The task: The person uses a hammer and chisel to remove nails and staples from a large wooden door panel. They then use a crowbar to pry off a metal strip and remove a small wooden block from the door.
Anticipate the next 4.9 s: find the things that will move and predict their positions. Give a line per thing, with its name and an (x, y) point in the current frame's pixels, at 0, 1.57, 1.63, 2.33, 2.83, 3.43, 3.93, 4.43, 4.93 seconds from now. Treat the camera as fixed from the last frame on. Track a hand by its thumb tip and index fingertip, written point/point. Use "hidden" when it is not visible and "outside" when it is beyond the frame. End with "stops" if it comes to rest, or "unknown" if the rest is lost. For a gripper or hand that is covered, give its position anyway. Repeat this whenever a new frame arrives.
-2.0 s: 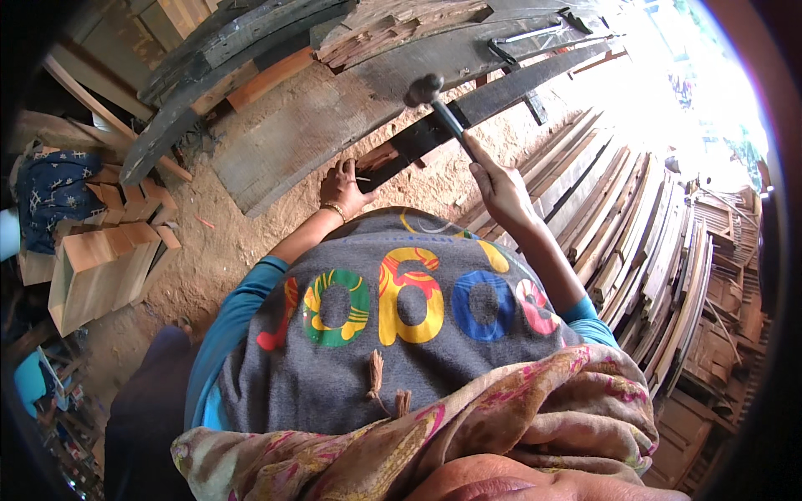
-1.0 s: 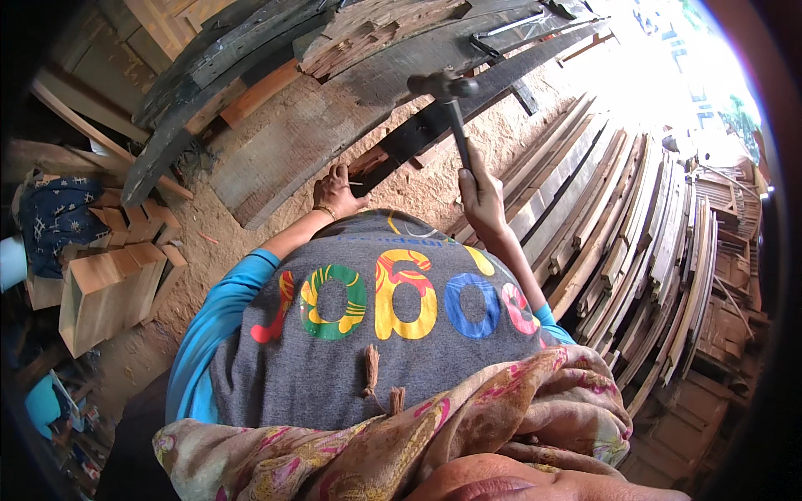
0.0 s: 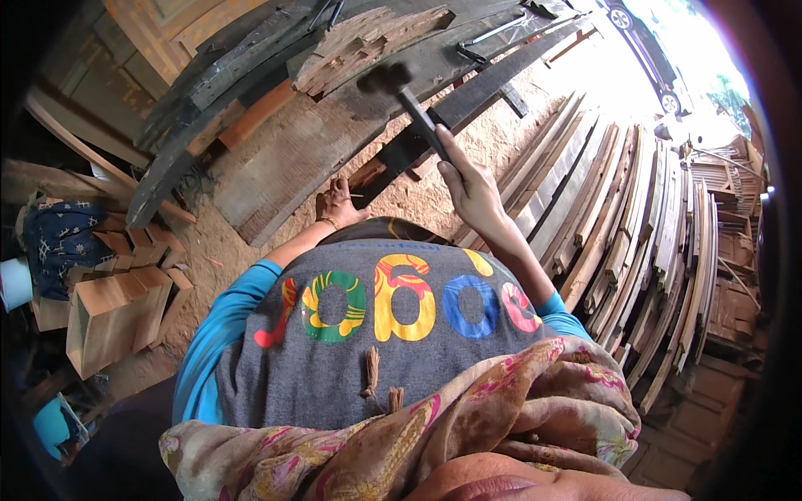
ball-peen hammer: (420, 116) (440, 147) (439, 138) (453, 126) (453, 121) (401, 143) (398, 122) (438, 100) (442, 162)
right hand: (445, 170)/(446, 132) (455, 177)/(453, 148) (454, 172)/(450, 142) (457, 168)/(456, 136) (460, 161)/(464, 128) (449, 140)/(409, 135) (432, 121)/(399, 117) (460, 112)/(437, 84) (452, 188)/(447, 169)

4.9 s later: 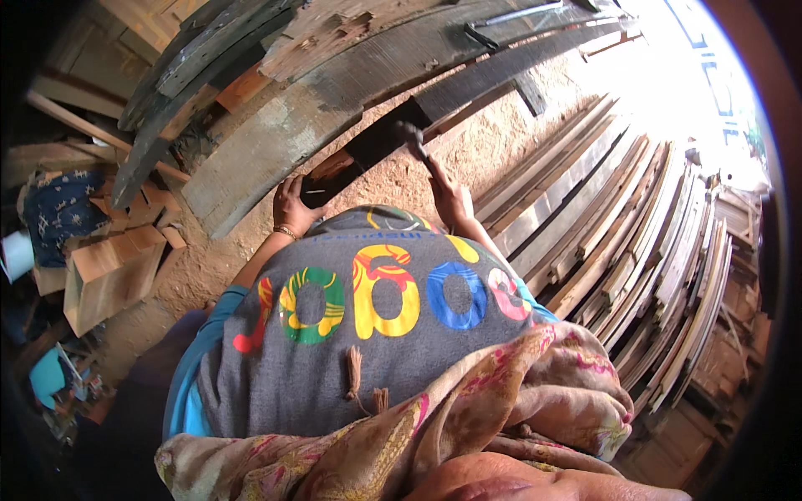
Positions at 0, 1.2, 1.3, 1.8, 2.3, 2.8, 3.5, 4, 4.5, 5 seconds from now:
ball-peen hammer: (425, 155) (428, 133) (418, 127) (391, 179) (392, 200) (380, 185) (340, 193) (367, 167) (343, 176) (295, 192)
long dark notched plank: (457, 91) (458, 90) (452, 91) (447, 96) (450, 101) (444, 102) (446, 108) (437, 103) (437, 99) (418, 107)
left hand: (325, 206)/(303, 177) (339, 202)/(316, 168) (336, 202)/(314, 165) (333, 209)/(316, 174) (334, 213)/(318, 175) (327, 216)/(316, 173) (345, 216)/(331, 178) (339, 216)/(324, 175) (337, 211)/(323, 174) (339, 208)/(314, 172)
right hand: (434, 185)/(430, 163) (454, 157)/(436, 127) (439, 157)/(429, 127) (402, 228)/(400, 192) (392, 228)/(390, 202) (380, 219)/(387, 190) (369, 221)/(348, 195) (397, 203)/(370, 175) (376, 210)/(353, 179) (337, 207)/(303, 191)

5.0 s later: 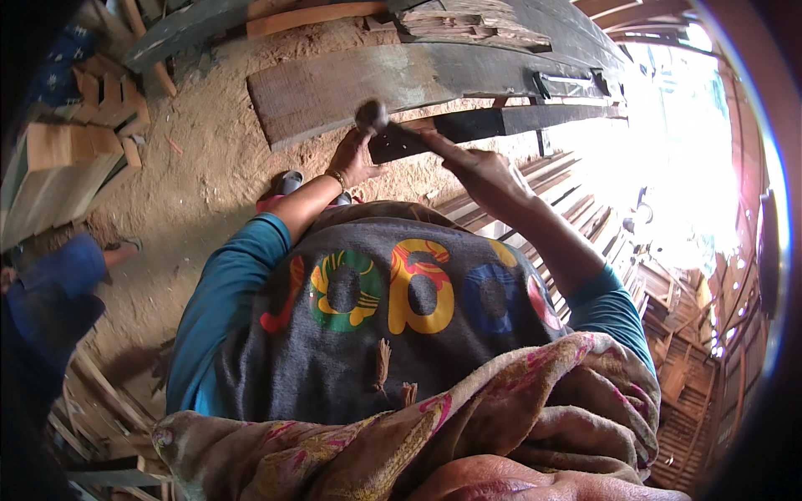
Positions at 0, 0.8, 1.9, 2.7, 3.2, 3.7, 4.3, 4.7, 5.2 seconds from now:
ball-peen hammer: (411, 137) (435, 134) (434, 147) (452, 129) (433, 133) (437, 149) (463, 58) stops
long dark notched plank: (504, 120) (501, 125) (498, 119) (498, 114) (497, 116) (505, 119) (498, 109) (512, 116) (520, 106)
left hand: (385, 170)/(377, 126) (384, 159)/(376, 119) (376, 159)/(365, 121) (375, 151)/(362, 111) (379, 151)/(369, 108) (373, 156)/(360, 115) (355, 158)/(353, 113) (365, 166)/(357, 118) (349, 155)/(339, 112)
right hand: (448, 168)/(426, 140) (464, 162)/(445, 139) (463, 186)/(452, 153) (470, 160)/(467, 127) (459, 162)/(448, 132) (448, 174)/(444, 155) (395, 89)/(412, 76) (435, 183)/(418, 181) (478, 125)/(455, 100)

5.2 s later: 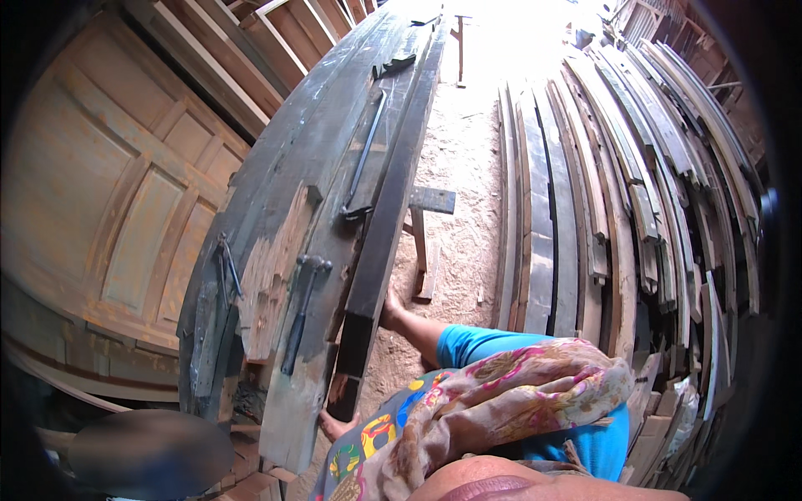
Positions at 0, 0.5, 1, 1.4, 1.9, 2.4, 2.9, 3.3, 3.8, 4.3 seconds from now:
long dark notched plank: (388, 219) (429, 218) (413, 212) (400, 210) (416, 220) (404, 268) (400, 273) (401, 258) (359, 286) (403, 239)
left hand: (359, 412)/(323, 403) (383, 420)/(355, 411) (387, 424)/(363, 413) (375, 422)/(352, 413) (377, 426)/(357, 416) (387, 425)/(384, 416) (398, 424)/(384, 407) (394, 425)/(385, 410) (304, 441)/(353, 435) (296, 472)/(324, 453)
right hand: (394, 279)/(365, 288) (439, 283)/(404, 295) (415, 278)/(387, 288) (400, 286)/(382, 295) (403, 298)/(406, 309) (416, 423)/(416, 412) (424, 366)/(434, 350) (407, 339)/(417, 340) (340, 326)/(338, 303) (383, 359)/(369, 336)

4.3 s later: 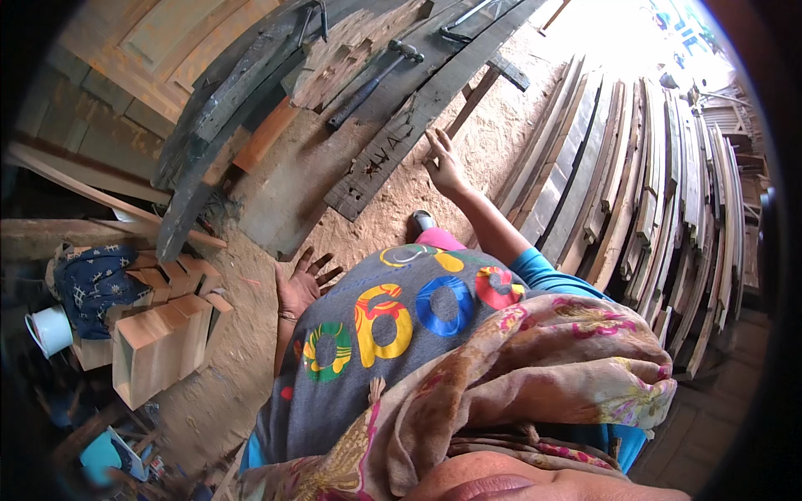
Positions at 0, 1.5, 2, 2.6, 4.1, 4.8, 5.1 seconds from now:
small notched wooden block: outside outside outside outside outside (439, 100) (431, 177)
left hand: (273, 260)/(315, 246) (367, 107)/(361, 109) (383, 96)/(365, 107) (439, 77)/(432, 81) (503, 32)/(483, 12) (421, 130)/(403, 131) (414, 200)/(400, 194)
right hand: (429, 161)/(428, 131) (504, 71)/(506, 56) (459, 6)/(477, 7) outside outside (467, 35)/(461, 27) (462, 2)/outside

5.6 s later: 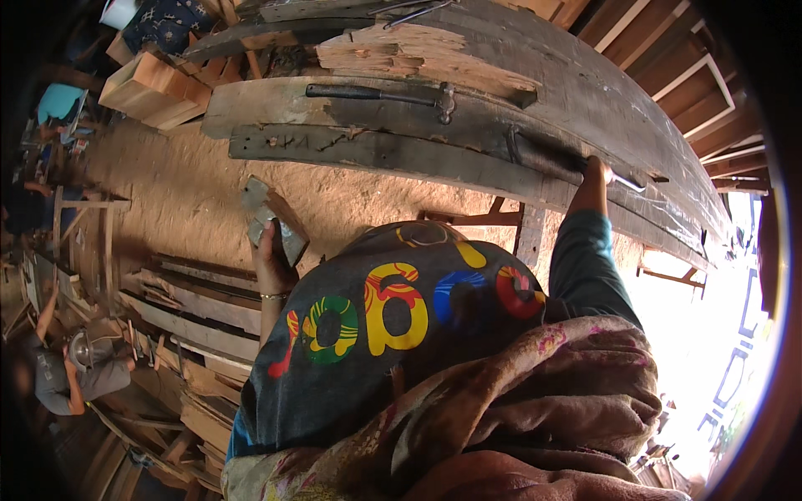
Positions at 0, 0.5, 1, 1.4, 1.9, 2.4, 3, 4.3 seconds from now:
steel crowbar: (571, 159) (573, 170) (614, 207) (498, 217) (359, 273) (422, 220) (630, 284) (281, 31)
small notched wooden block: (274, 219) (377, 200) (375, 159) (371, 158) (364, 149) (346, 184) (396, 149) (382, 162)
left hand: (271, 220)/(271, 208) (369, 198)/(358, 179) (379, 156)/(381, 158) (384, 163)/(386, 163) (385, 153)/(383, 159) (365, 165)/(348, 150) (401, 136)/(388, 117) (399, 186)/(401, 179)
right hand: (596, 164)/(609, 175) (624, 165)/(619, 163) (714, 152)/(696, 137) (713, 126)/(666, 75) (724, 98)/(639, 45) unknown

